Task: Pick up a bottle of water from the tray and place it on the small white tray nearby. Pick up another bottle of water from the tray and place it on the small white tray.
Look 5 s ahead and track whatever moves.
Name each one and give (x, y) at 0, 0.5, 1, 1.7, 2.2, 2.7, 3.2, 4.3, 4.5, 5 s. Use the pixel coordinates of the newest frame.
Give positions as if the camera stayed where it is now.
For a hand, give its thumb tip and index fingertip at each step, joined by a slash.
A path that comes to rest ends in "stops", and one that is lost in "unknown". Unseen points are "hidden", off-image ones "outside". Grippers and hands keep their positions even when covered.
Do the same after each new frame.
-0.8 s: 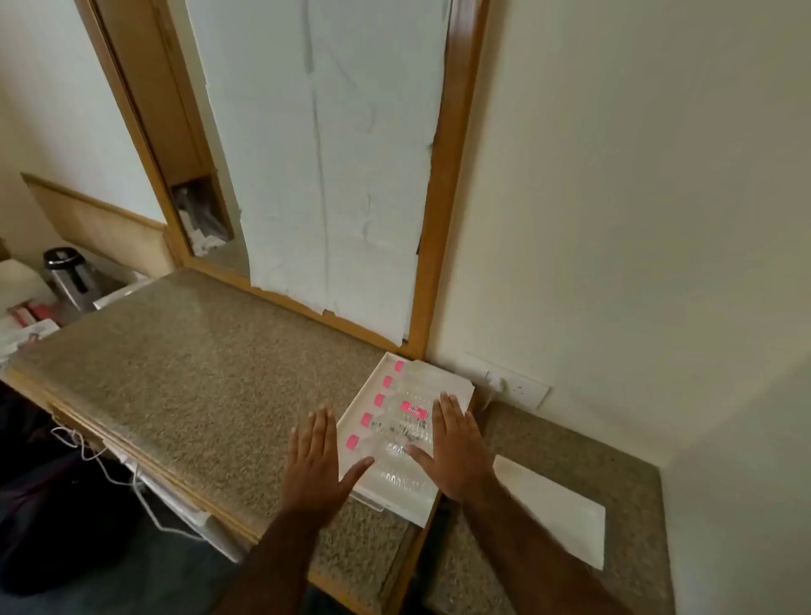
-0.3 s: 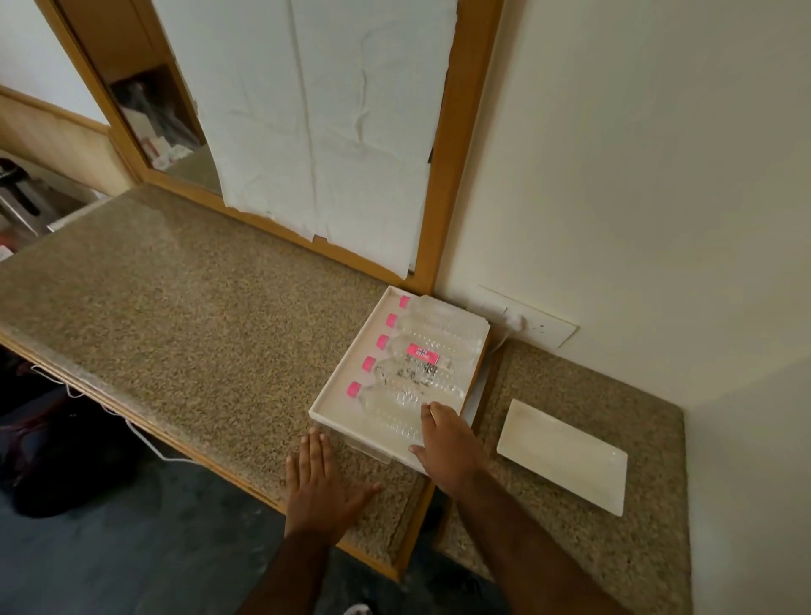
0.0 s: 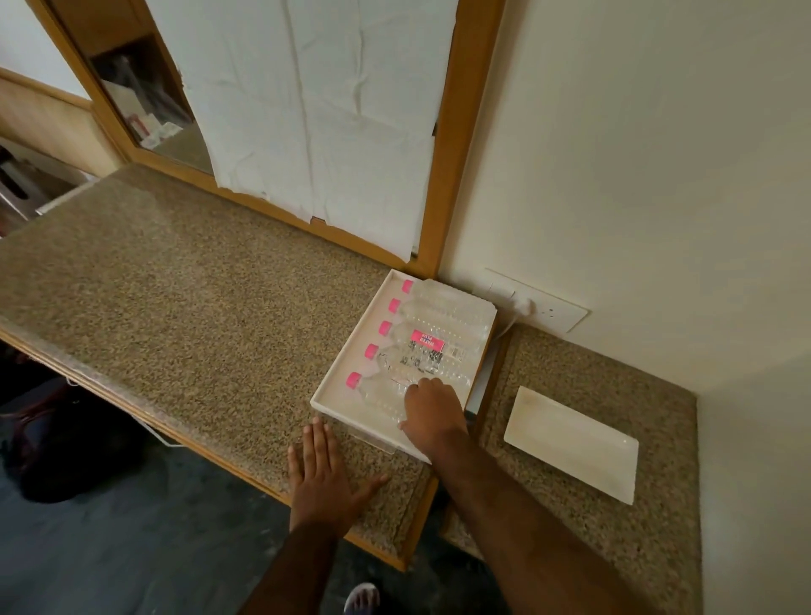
clear water bottle with pink cap: (393, 397) (389, 402) (437, 368) (638, 399) (646, 435) (630, 448) (625, 447) (637, 447) stops
left hand: (383, 471)/(323, 428) (384, 472)/(322, 425) (406, 462)/(352, 399) (557, 512)/(513, 422) (573, 537)/(526, 452) (558, 555)/(512, 488) (554, 554)/(511, 483) (501, 396)/(455, 322) (431, 387)/(377, 321) (351, 429)/(288, 389)
right hand: (401, 417)/(414, 398) (404, 417)/(407, 400) (427, 405)/(451, 375) (633, 427)/(644, 390) (637, 463)/(649, 427) (624, 473)/(637, 434) (621, 475)/(632, 434) (595, 360)/(640, 296) (515, 353)/(551, 293) (422, 388)/(440, 362)

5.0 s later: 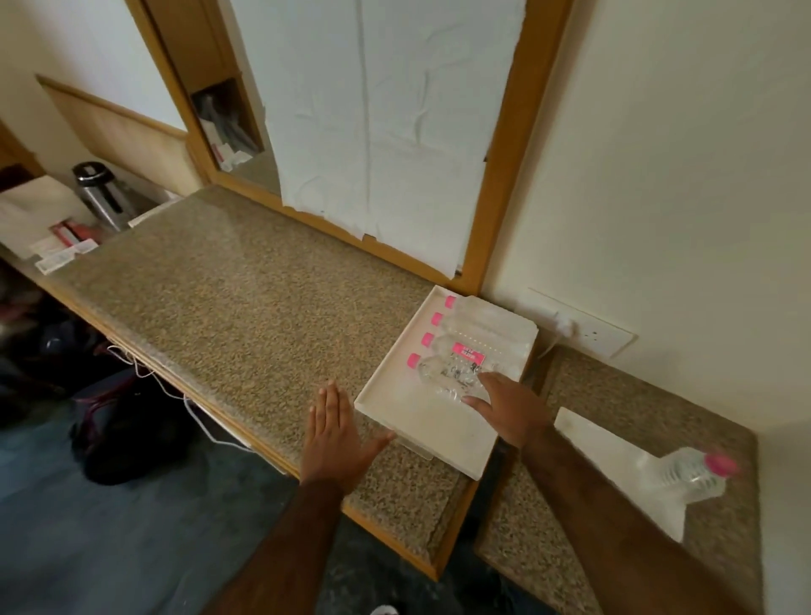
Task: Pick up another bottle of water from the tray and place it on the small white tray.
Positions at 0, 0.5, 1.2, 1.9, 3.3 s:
clear water bottle with pink cap: (452, 377) (449, 378) (442, 382) (513, 350) (595, 436)
left hand: (393, 429)/(336, 387) (402, 467)/(346, 419) (401, 467)/(347, 420) (453, 442)/(411, 382) (577, 592)/(546, 500)
right hand: (463, 396)/(480, 374) (451, 401)/(470, 374) (446, 399)/(461, 386) (504, 375)/(518, 351) (585, 459)/(599, 429)

